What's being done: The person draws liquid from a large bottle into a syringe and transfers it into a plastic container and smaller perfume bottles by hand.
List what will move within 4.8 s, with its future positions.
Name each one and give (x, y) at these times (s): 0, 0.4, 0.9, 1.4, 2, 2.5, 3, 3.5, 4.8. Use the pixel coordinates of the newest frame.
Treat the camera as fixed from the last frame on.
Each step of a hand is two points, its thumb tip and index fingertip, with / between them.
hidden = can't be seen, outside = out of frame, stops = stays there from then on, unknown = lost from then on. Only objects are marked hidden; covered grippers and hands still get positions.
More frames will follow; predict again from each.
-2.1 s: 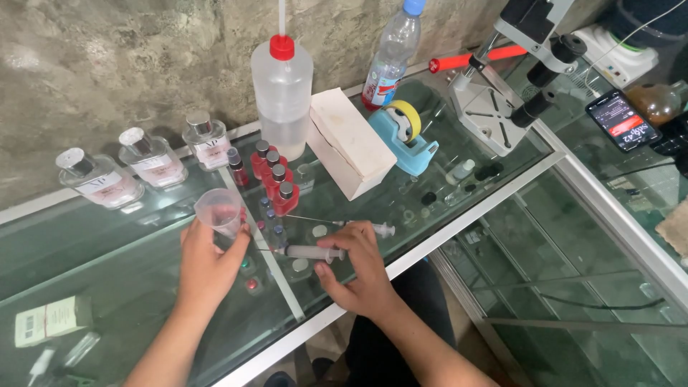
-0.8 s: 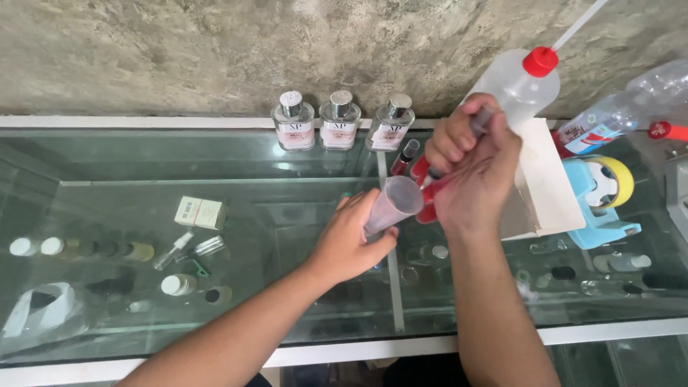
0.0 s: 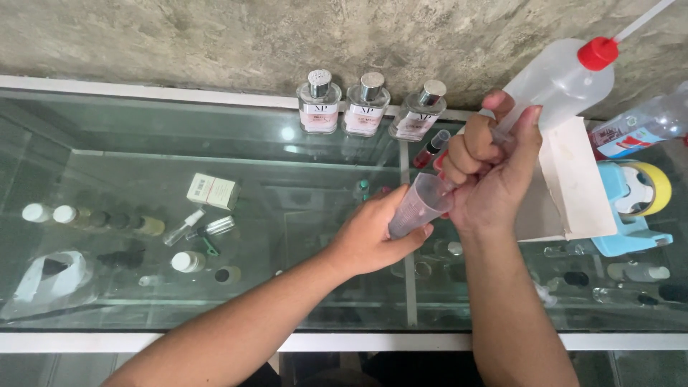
clear plastic syringe with needle: (489, 142) (501, 144) (513, 157) (483, 138) (500, 143) (530, 149) (516, 144) (501, 142) (500, 169)
left hand: (430, 227)/(419, 215) (430, 231)/(415, 220) (426, 231)/(411, 222) (424, 238)/(416, 217) (424, 241)/(416, 216) (428, 238)/(420, 218) (431, 238)/(420, 213) (409, 233)/(413, 206) (403, 231)/(410, 207)
right hand: (536, 113)/(487, 110) (558, 117)/(492, 126) (559, 127)/(532, 143) (516, 107)/(492, 115) (553, 110)/(515, 109) (597, 121)/(542, 125) (563, 129)/(534, 114) (535, 123)/(503, 129) (543, 162)/(518, 172)

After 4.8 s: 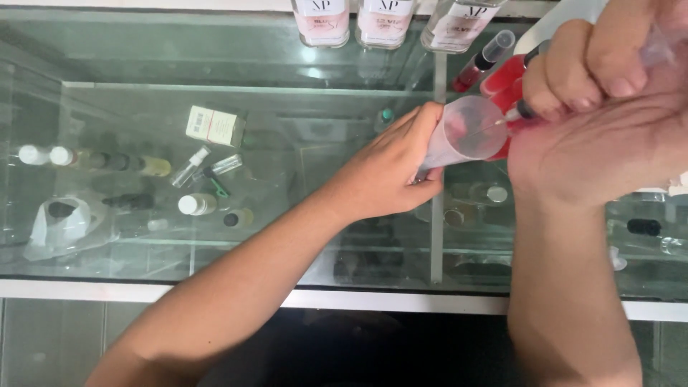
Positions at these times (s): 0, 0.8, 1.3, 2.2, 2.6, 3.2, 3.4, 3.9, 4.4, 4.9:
clear plastic syringe with needle: (602, 77) (664, 67) (636, 74) (644, 63) (653, 107) (604, 72) (607, 75) (633, 88) (633, 112) (588, 59)
translucent plastic measuring cup: (462, 135) (460, 142) (462, 142) (458, 143) (464, 149) (460, 148) (462, 150) (459, 147) (464, 149) (457, 145)
left hand: (431, 171)/(443, 140) (437, 174)/(440, 150) (438, 176)/(442, 149) (437, 177)/(439, 153) (440, 181)/(460, 151) (443, 184)/(451, 148) (441, 185)/(451, 147) (437, 182)/(444, 154) (431, 182)/(446, 153) (428, 177)/(437, 152)
right hand: outside/(631, 83) outside outside/(656, 50) outside/(660, 5) outside/(669, 85) (660, 50)/(605, 57) (686, 43)/(615, 49) outside/(627, 46) outside/(667, 79) (665, 24)/(588, 33)

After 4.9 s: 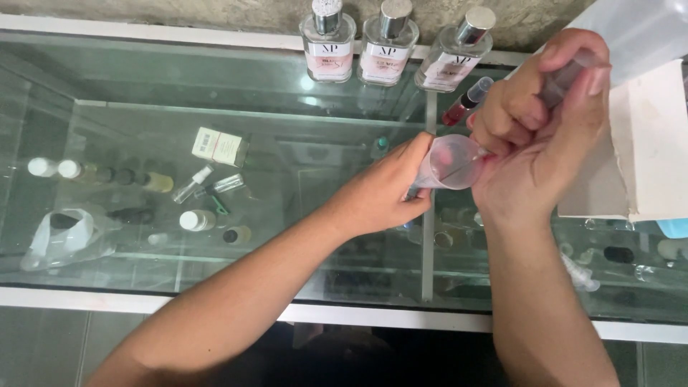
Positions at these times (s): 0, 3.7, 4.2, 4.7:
clear plastic syringe with needle: (546, 95) (612, 288) (510, 336) (504, 316)
translucent plastic measuring cup: (447, 166) (447, 239) stops
left hand: (421, 193)/(429, 171) outside (542, 292)/(553, 336) (519, 319)/(535, 351)
right hand: (595, 73)/(546, 76) outside/(615, 380) outside outside

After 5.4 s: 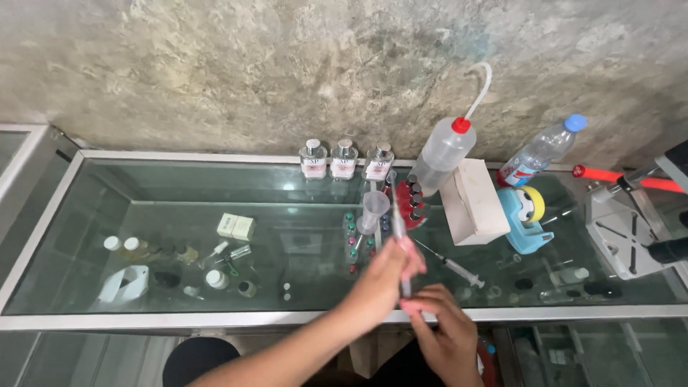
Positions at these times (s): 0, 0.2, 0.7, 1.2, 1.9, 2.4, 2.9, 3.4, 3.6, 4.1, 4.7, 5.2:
clear plastic syringe with needle: (401, 245) (390, 237) (403, 284) (455, 280) (455, 280) (455, 280) (455, 280) (455, 280) (455, 280) (455, 280) (455, 280) (452, 266)
translucent plastic measuring cup: (372, 211) (372, 211) (372, 211) (372, 211) (372, 211) (372, 211) (372, 211) (372, 211) (372, 211) (372, 211) (372, 211) (373, 194)
left hand: (404, 242)/(415, 273) (389, 228)/(398, 257) (402, 284)/(419, 278) (334, 275)/(334, 247) stops
right hand: (407, 310)/(404, 304) (395, 318)/(392, 309) (411, 323)/(405, 319) (469, 313)/(465, 307) (423, 290)/(421, 281) (393, 278)/(387, 267) (397, 274)/(391, 268) (394, 276)/(383, 259) (392, 276)/(385, 258) (390, 274)/(382, 259) (390, 276)/(380, 260) (439, 262)/(442, 248)

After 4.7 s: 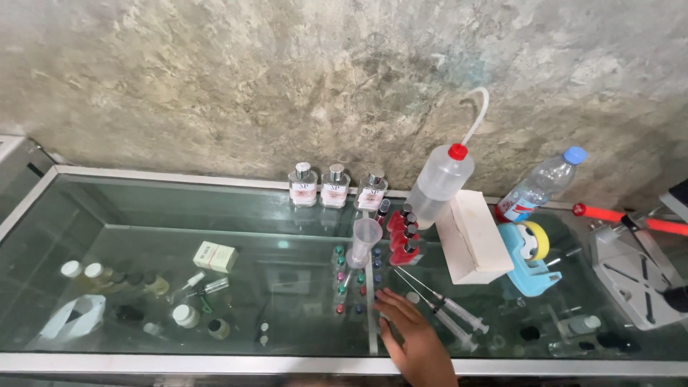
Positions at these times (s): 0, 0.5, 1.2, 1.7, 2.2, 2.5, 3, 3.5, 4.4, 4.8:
clear plastic syringe with needle: (454, 328) (447, 313) (466, 277) (447, 163) (383, 183) (376, 185) (400, 196) (417, 213) (394, 189) (424, 209)
translucent plastic measuring cup: (363, 241) (365, 237) (368, 239) (358, 235) (363, 242) (369, 244) (378, 247) stops
left hand: outside/(367, 386) (354, 263)/(355, 229) (363, 263)/(353, 250) (354, 259)/(344, 248) (357, 265)/(349, 254) (363, 268)/(349, 259) (365, 270)/(355, 258) stops
right hand: (383, 324)/(373, 306) (434, 308)/(436, 293) (467, 281)/(465, 270) (456, 150)/(461, 142) (395, 172)/(383, 180) (385, 174)/(374, 177) (399, 184)/(412, 210) (437, 198)/(431, 216) (399, 180)/(404, 200) (450, 201)/(434, 217)

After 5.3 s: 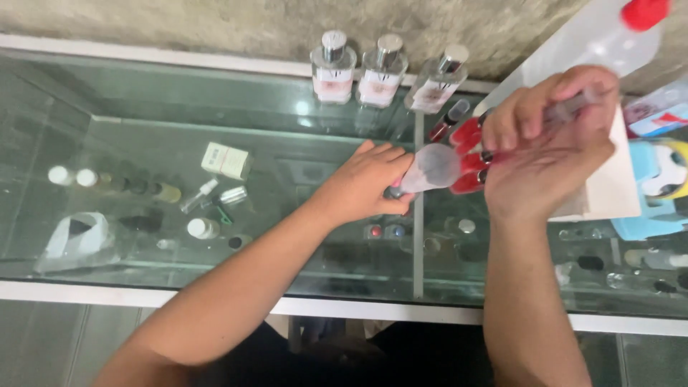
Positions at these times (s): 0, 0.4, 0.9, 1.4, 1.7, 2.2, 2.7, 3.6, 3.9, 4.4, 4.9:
clear plastic syringe with needle: (554, 115) (590, 226) (479, 303) (489, 298) (472, 270) (464, 277) (482, 334) (526, 287) stops
translucent plastic measuring cup: (430, 170) (417, 177) (429, 203) stops
left hand: (410, 200)/(397, 187) (406, 217)/(401, 177) (496, 272)/(521, 290) (498, 272)/(506, 312) (489, 255)/(493, 303) (487, 278)/(498, 316) (480, 346)/(490, 324) (381, 283)/(388, 246) (381, 282)/(388, 247) stops
right hand: (600, 105)/(561, 100) (670, 259)/(656, 230) (468, 347)/(475, 343) (470, 358)/(476, 357) (469, 363)/(477, 363) (464, 371)/(472, 370) (487, 382)/(493, 383) (538, 319)/(540, 308) (500, 301)/(502, 292) (441, 277)/(429, 269) (443, 276)/(432, 269)

